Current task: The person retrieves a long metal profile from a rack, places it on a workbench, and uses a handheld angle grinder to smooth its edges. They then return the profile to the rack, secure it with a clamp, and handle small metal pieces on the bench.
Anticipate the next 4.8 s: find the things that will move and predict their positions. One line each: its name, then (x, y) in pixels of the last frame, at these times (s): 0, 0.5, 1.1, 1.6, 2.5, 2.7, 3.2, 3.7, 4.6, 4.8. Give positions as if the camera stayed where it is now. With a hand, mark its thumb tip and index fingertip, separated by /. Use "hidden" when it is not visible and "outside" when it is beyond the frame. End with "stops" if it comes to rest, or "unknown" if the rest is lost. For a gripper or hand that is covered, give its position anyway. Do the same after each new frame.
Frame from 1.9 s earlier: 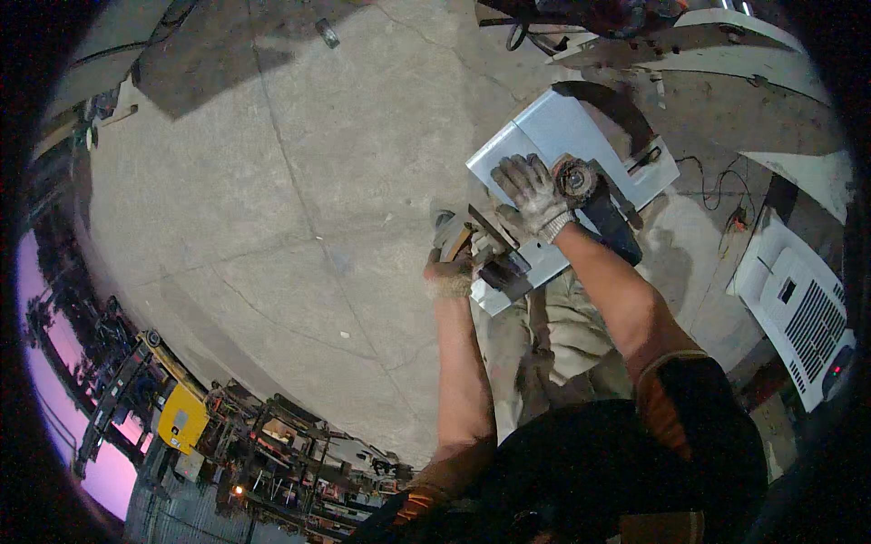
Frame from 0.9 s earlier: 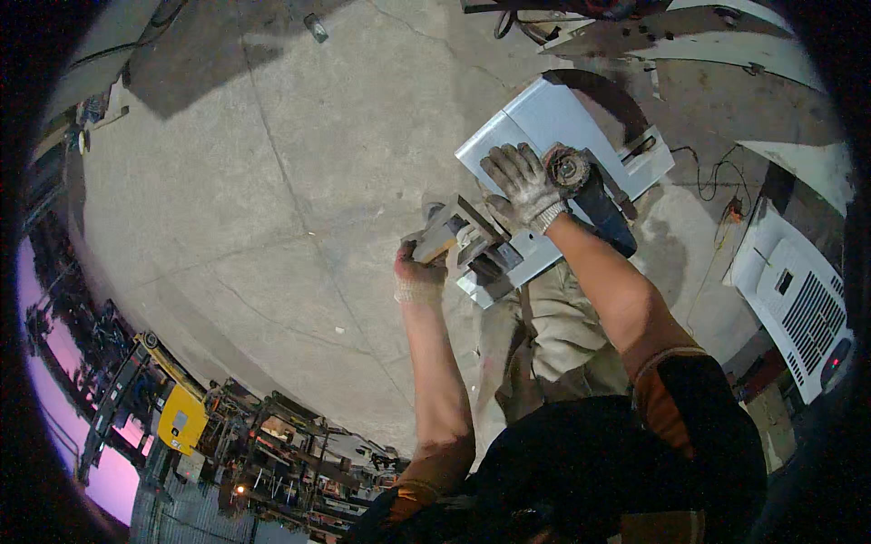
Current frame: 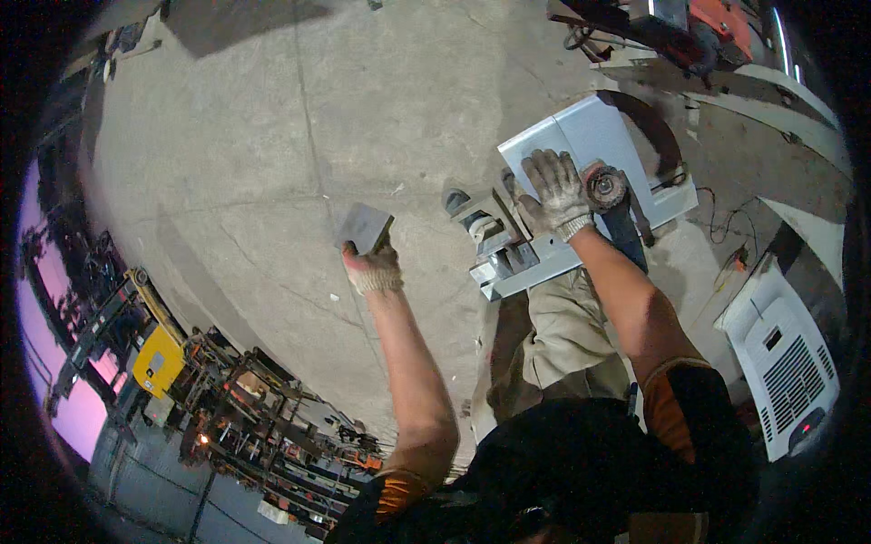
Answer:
small square metal plate: (365, 227) (441, 214) (429, 280) (433, 296) (421, 299) (423, 301) (410, 357) (310, 331) (290, 311) (293, 312)
left hand: (357, 234)/(370, 219) (446, 220)/(457, 220) (433, 283)/(431, 280) (433, 301)/(440, 298) (420, 302)/(433, 305) (423, 305)/(433, 310) (404, 354)/(402, 348) (304, 327)/(305, 319) (285, 310)/(285, 295) (289, 310)/(289, 296)
right hand: (526, 199)/(528, 161) (542, 196)/(539, 158) (521, 193)/(519, 155) (497, 195)/(497, 178) (501, 196)/(475, 178) (493, 207)/(481, 189) (451, 217)/(451, 217) (436, 196)/(423, 200) (452, 181)/(458, 176) (451, 182)/(457, 179)

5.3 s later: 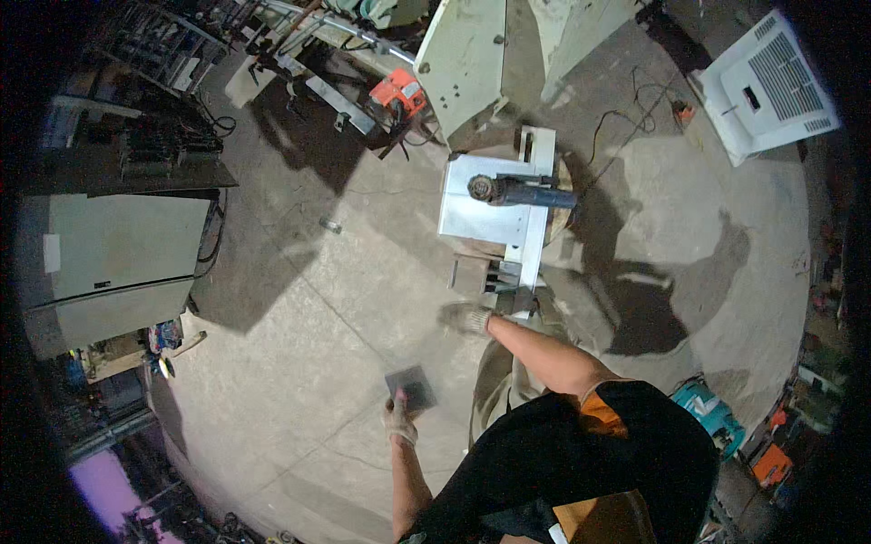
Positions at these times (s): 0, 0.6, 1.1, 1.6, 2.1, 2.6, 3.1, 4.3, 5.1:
small square metal plate: (410, 389) (531, 259) (570, 146) (533, 153) (519, 141) (531, 140) hidden hidden hidden
left hand: (401, 389)/(404, 387) (477, 328)/(477, 328) (514, 344)/(511, 347) (535, 408)/(534, 413) (502, 393)/(501, 398) (501, 405)/(501, 411) (493, 394)/(493, 399) (502, 363)/(497, 369) (480, 307)/(473, 321)
right hand: (438, 322)/(441, 310) (535, 258)/(531, 263) (573, 157)/(574, 154) (533, 162)/(539, 158) (513, 158)/(516, 161) (515, 158)/(529, 160) (532, 201)/(532, 178) (608, 233)/(610, 227) (563, 164)/(568, 157)

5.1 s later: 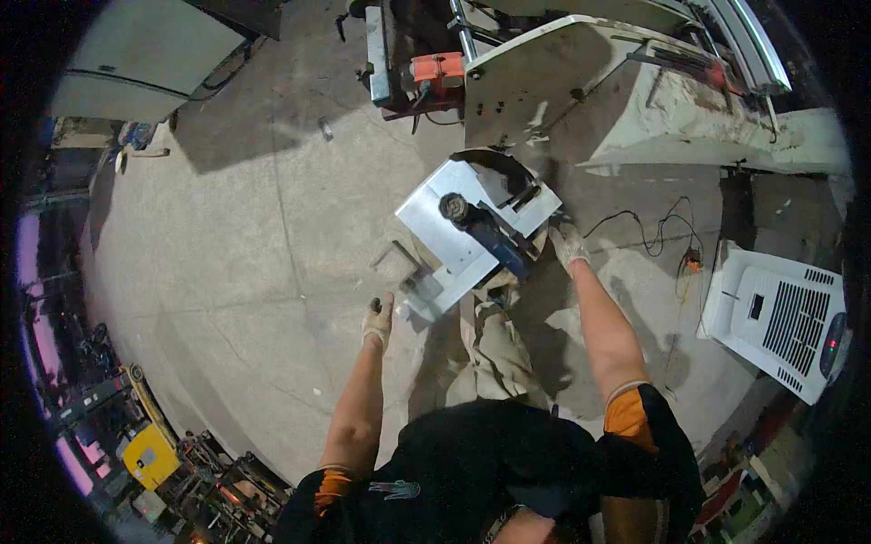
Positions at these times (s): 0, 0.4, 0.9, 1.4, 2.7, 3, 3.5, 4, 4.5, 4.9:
left hand: (388, 297)/(378, 301) (375, 253)/(384, 263) (377, 227)/(385, 230) (394, 167)/(398, 183) (379, 358)/(375, 357) (350, 382)/(349, 383) (336, 358)/(337, 359) (343, 366)/(341, 369) (339, 359)/(338, 360) (342, 359)/(340, 361)
right hand: (548, 233)/(559, 228) (532, 184)/(540, 182) (540, 209)/(555, 201) (543, 215)/(558, 218) (499, 257)/(510, 237) (462, 195)/(480, 185) (471, 188)/(487, 180) (471, 189)/(485, 182) (470, 193)/(484, 189) (460, 199)/(474, 187)

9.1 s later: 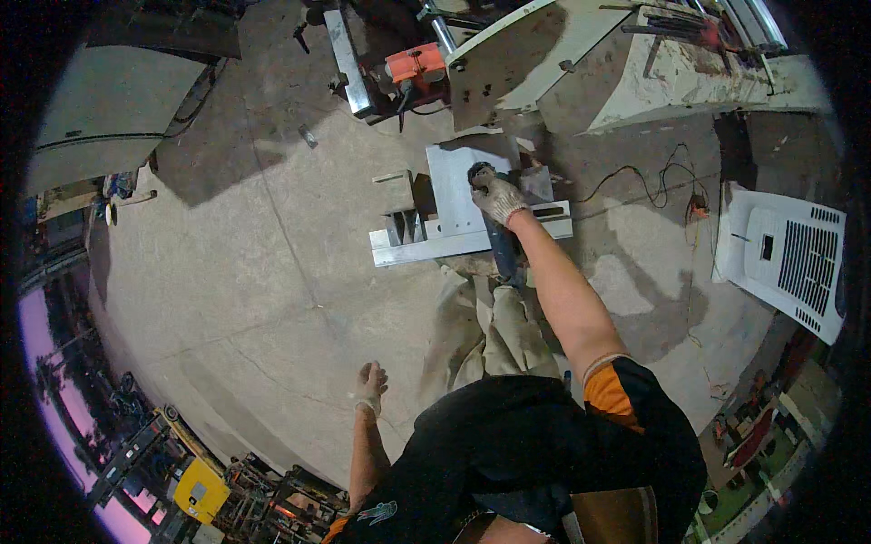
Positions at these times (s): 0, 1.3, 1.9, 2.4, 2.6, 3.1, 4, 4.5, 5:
blue angle grinder: (495, 215) (495, 214) (495, 214) (497, 213) (489, 214) (498, 280) (466, 356) (465, 359) (472, 346)
dark steel bar: hidden (519, 227) (515, 216) (525, 219) (523, 217) (567, 228) (465, 333) (450, 337) (462, 303)
left hand: (375, 363)/(373, 364) (377, 361)/(375, 362) (413, 311)/(401, 306) (512, 212)/(479, 209) (506, 216)/(481, 215) (512, 307)/(483, 287) (487, 369)/(462, 362) (485, 369)/(461, 365) (491, 360)/(471, 357)
right hand: (474, 194)/(478, 177) (527, 236)/(533, 236) (510, 230)/(520, 226) (520, 230)/(523, 222) (523, 239)/(532, 233) (558, 243)/(554, 231) (463, 344)/(459, 327) (454, 344)/(448, 326) (466, 329)/(461, 302)

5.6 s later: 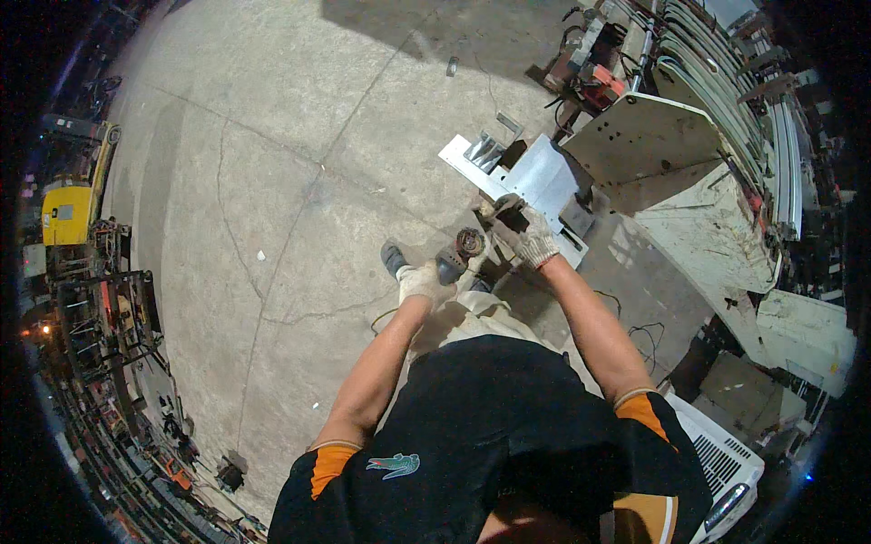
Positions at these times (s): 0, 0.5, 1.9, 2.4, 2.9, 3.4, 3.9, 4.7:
blue angle grinder: (450, 262) (451, 261) (452, 265) (452, 269) (462, 267) (464, 269) (466, 270) (472, 270)
dark steel bar: (510, 214) (500, 232) (495, 243) (511, 226) (507, 222) (497, 230) (502, 231) (526, 229)
left hand: (453, 287)/(435, 273) (453, 285)/(434, 270) (455, 292)/(434, 268) (457, 294)/(436, 273) (466, 294)/(444, 269) (468, 295)/(443, 259) (469, 298)/(444, 263) (479, 294)/(457, 271)
right hand: (490, 230)/(495, 214) (487, 235)/(489, 223) (484, 253)/(488, 239) (496, 243)/(498, 226) (497, 239)/(509, 226) (486, 246)/(496, 243) (491, 245)/(497, 242) (510, 237)/(506, 243)

